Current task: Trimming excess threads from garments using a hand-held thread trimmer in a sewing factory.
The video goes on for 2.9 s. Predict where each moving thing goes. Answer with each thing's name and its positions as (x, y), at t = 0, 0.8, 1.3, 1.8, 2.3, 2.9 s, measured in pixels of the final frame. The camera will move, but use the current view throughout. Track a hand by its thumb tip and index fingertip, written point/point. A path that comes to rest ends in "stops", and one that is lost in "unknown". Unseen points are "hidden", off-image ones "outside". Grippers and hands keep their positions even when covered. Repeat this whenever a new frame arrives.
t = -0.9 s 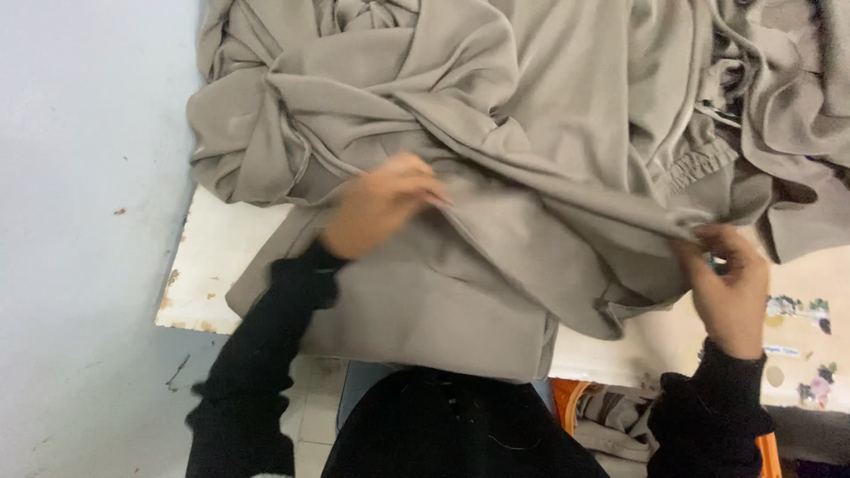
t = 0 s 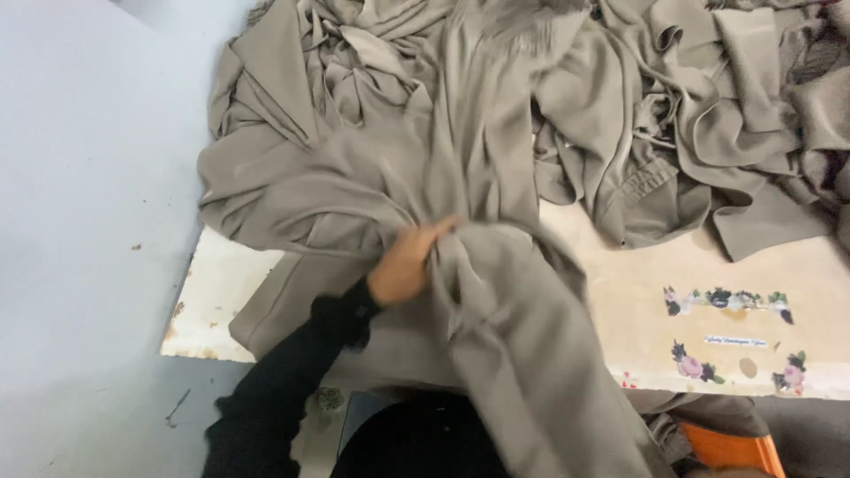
taupe garment with elastic band: (491, 279) (476, 276) (469, 247) (475, 236) (472, 234) (474, 244)
teal-handled thread trimmer: hidden (573, 148) (578, 146) (548, 166) (552, 164) (536, 174)
left hand: (462, 268)/(471, 235) (551, 181)/(538, 130) (516, 157)/(502, 147) (512, 155)/(502, 137) (511, 165)/(509, 156) (501, 187)/(505, 181)
right hand: (639, 405)/(639, 392) (543, 155)/(542, 139) (539, 144)/(548, 124) (527, 177)/(535, 148) (530, 176)/(537, 149) (526, 186)/(532, 172)

